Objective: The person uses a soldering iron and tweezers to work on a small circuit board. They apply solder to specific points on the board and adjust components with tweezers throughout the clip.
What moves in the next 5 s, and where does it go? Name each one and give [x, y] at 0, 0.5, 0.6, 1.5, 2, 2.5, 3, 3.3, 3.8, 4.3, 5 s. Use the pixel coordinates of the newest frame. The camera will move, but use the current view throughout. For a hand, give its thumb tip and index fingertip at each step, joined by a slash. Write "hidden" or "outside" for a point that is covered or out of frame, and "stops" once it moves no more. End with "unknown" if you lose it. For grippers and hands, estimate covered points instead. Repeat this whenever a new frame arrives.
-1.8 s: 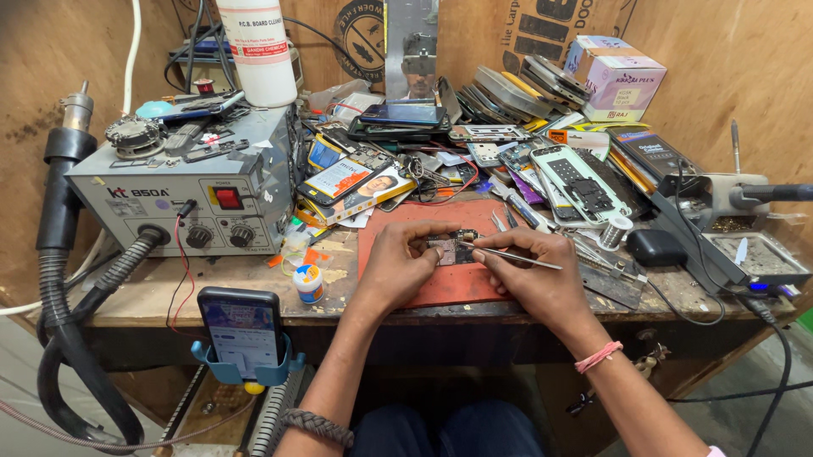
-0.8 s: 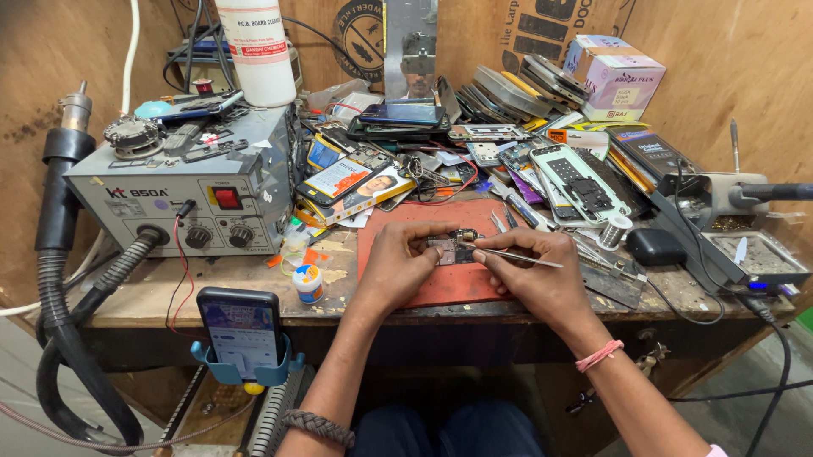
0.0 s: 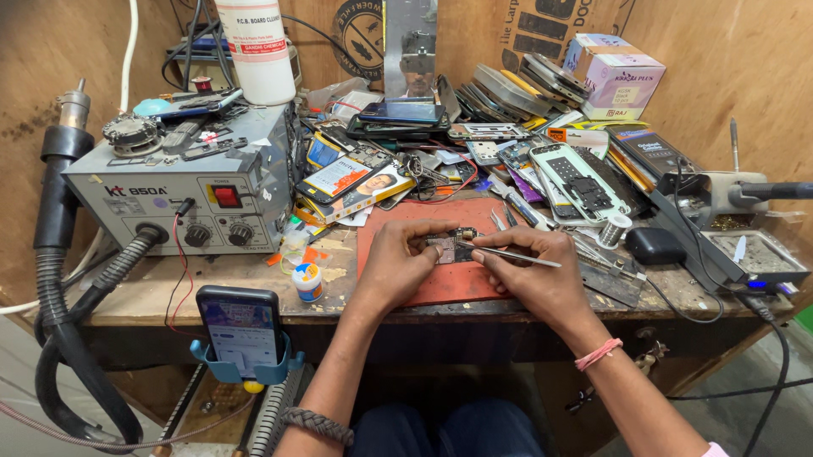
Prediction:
right hand: [479, 256]/[477, 246] [478, 255]/[476, 246] [478, 256]/[476, 246] [479, 255]/[477, 246] [479, 257]/[477, 246] [480, 256]/[476, 246] [479, 253]/[477, 246] [480, 252]/[478, 246] [484, 247]/[483, 235] stops

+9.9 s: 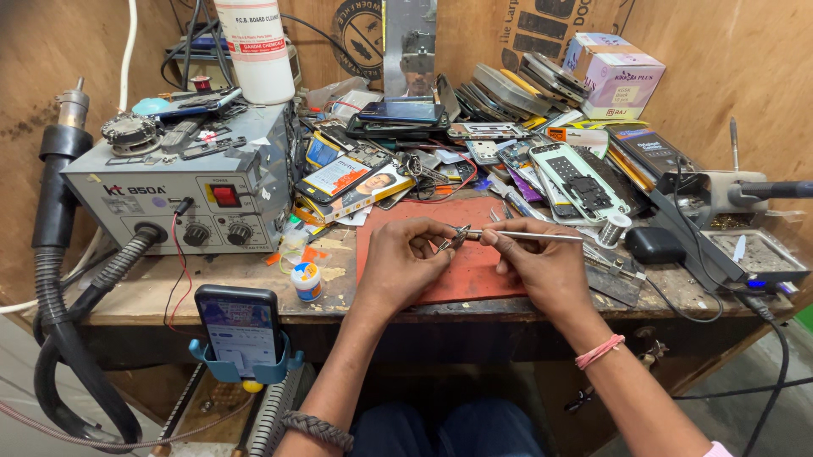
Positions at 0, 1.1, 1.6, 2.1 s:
left hand: [448, 252]/[452, 234] [439, 236]/[440, 223] stops

